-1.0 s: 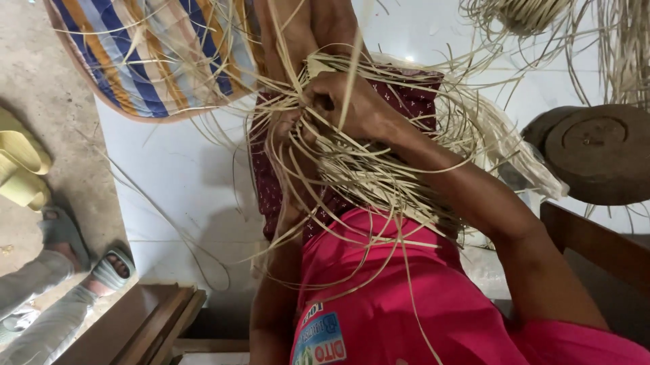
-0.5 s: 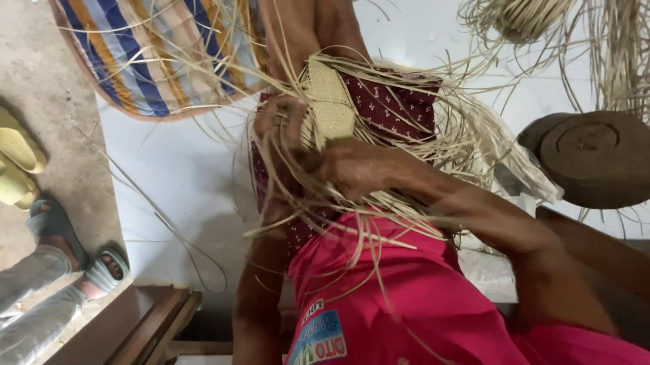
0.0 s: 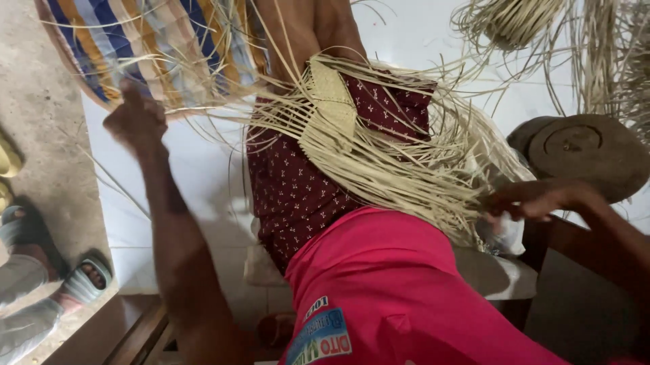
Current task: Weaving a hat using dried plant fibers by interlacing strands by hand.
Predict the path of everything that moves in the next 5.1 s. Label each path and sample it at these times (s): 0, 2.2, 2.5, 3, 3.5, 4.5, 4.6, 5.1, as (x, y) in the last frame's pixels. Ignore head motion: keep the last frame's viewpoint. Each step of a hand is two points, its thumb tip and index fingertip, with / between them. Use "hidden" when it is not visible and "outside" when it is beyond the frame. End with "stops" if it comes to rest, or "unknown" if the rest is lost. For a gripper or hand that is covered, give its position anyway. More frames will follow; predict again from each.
left hand: (125, 83)/(148, 105) (280, 116)/(280, 98) (298, 160)/(308, 171) (312, 104)/(311, 116) (302, 139)/(307, 143) (304, 133)/(313, 138) (303, 134)/(314, 139) (293, 132)/(300, 129)
right hand: (527, 210)/(497, 223) (305, 165)/(309, 108) (330, 151)/(341, 127) (334, 153)/(340, 131) (336, 155)/(350, 131) (311, 111)/(297, 120) (308, 112)/(295, 119) (319, 145)/(317, 143)

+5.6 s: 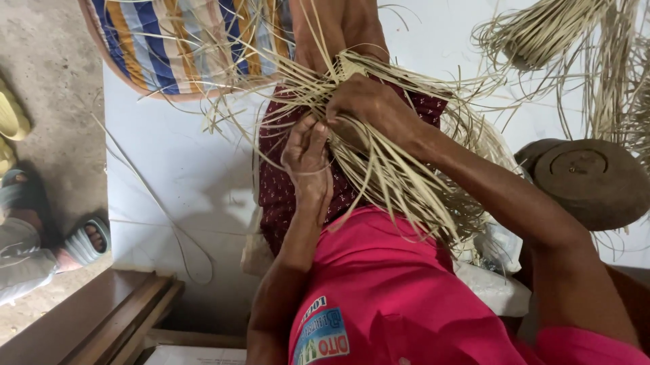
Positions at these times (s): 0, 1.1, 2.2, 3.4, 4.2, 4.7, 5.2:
left hand: (321, 126)/(317, 120) (322, 126)/(324, 126) (325, 116)/(321, 112) (325, 117)/(325, 112) (330, 109)/(329, 113) (339, 103)/(347, 105) (322, 92)/(328, 109)
right hand: (335, 124)/(330, 120) (333, 126)/(326, 126) (333, 115)/(325, 97) (327, 91)/(327, 98) (332, 88)/(329, 89) (348, 93)/(343, 104) (345, 115)/(339, 116)

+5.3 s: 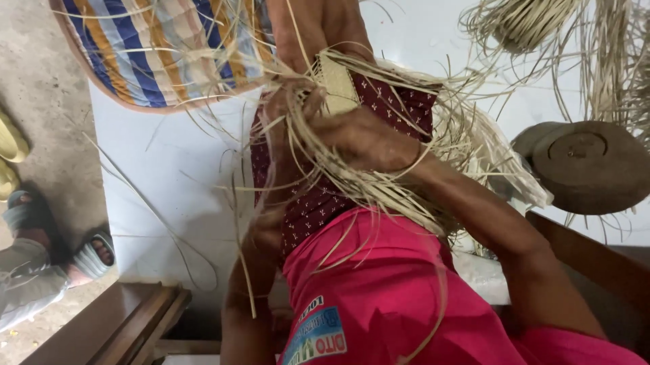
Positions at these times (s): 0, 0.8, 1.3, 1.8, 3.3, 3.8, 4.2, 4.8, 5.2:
left hand: (298, 89)/(305, 105) (256, 134)/(260, 138) (322, 104)/(307, 104) (320, 108)/(314, 102) (313, 108)/(313, 106) (295, 126)/(295, 135) (299, 130)/(305, 131) (300, 131)/(308, 139) (296, 126)/(306, 126)
right hand: (325, 141)/(320, 151) (518, 179)/(516, 193) (329, 106)/(315, 98) (336, 90)/(319, 98) (330, 155)/(344, 115) (331, 151)/(345, 119) (360, 118)/(353, 143) (309, 108)/(299, 114) (317, 131)/(305, 133)

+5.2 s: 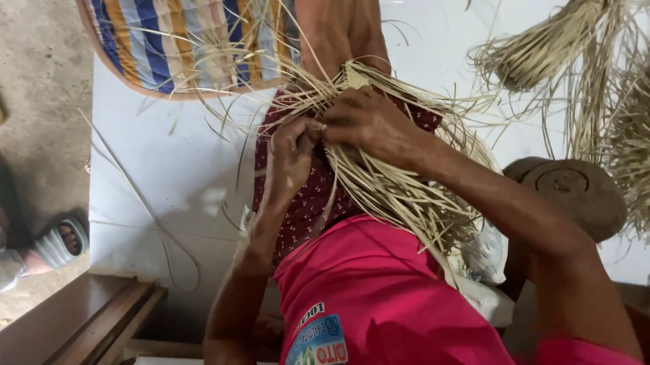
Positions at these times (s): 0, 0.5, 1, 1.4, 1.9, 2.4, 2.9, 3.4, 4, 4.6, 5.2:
left hand: (313, 128)/(322, 130) (318, 125)/(312, 114) (318, 128)/(320, 123) (328, 127)/(322, 121) (325, 128)/(318, 119) (320, 120)/(317, 119) (323, 128)/(329, 119) (332, 120)/(330, 112) (313, 121)/(314, 97) (327, 107)/(339, 114) (353, 119)/(358, 114)
right hand: (331, 137)/(319, 137) (332, 140)/(333, 138) (326, 132)/(322, 137) (316, 108)/(314, 110) (325, 101)/(319, 105) (323, 108)/(320, 104) (326, 112)/(326, 110) (332, 104)/(330, 107) (333, 99)/(329, 102) (339, 97)/(342, 105) (351, 125)/(340, 113)

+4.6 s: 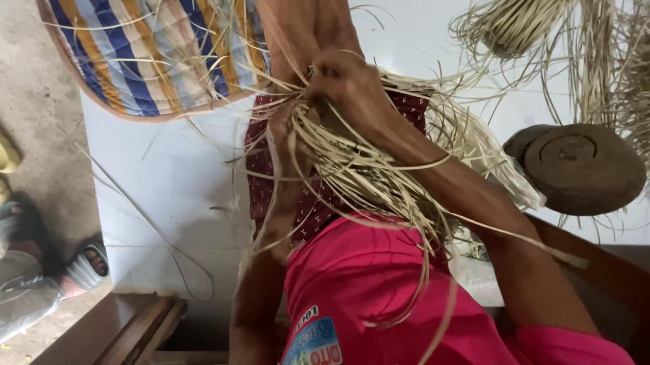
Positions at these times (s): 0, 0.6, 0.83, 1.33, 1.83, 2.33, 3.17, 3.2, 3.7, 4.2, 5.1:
partly woven straw hat with loose strands: (329, 122) (330, 116) (334, 114) (333, 116) (340, 118) (345, 122) (356, 127) (355, 129) (351, 128) (364, 117) (354, 125)
left hand: (301, 103)/(316, 108) (320, 116)/(326, 110) (277, 95)/(290, 92) (132, 37)/(172, 78) (335, 112)/(321, 118) (348, 125)/(340, 140) (352, 130)/(357, 146) (343, 142)/(353, 151) (335, 121)/(349, 137) (357, 146)/(354, 144) (333, 144)/(337, 152)
right hand: (311, 92)/(316, 99) (324, 121)/(312, 109) (337, 172)/(321, 164) (502, 236)/(487, 238) (365, 129)/(361, 95) (388, 139)/(372, 122) (338, 106)/(360, 111) (318, 126)/(331, 124) (326, 179)/(346, 120) (354, 162)/(378, 135) (395, 179)/(385, 168)

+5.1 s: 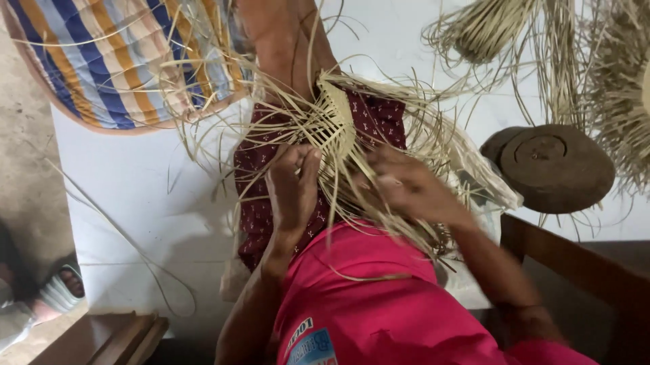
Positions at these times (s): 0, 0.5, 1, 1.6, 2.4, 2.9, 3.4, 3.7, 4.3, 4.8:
left hand: (313, 148)/(319, 156) (318, 154)/(321, 162) (314, 159)/(323, 165) (301, 153)/(313, 152) (313, 155)/(310, 148) (309, 153)/(308, 148) (320, 160)/(312, 152) (311, 148)/(310, 147) (307, 151)/(310, 151) (310, 148)/(317, 142)
right hand: (376, 179)/(366, 169) (334, 154)/(319, 150) (331, 152)/(315, 149) (325, 163)/(321, 163) (324, 158)/(318, 149) (320, 161)/(327, 160) (316, 143)/(314, 140) (327, 160)/(325, 156) (329, 154)/(320, 152) (318, 149)/(311, 139)

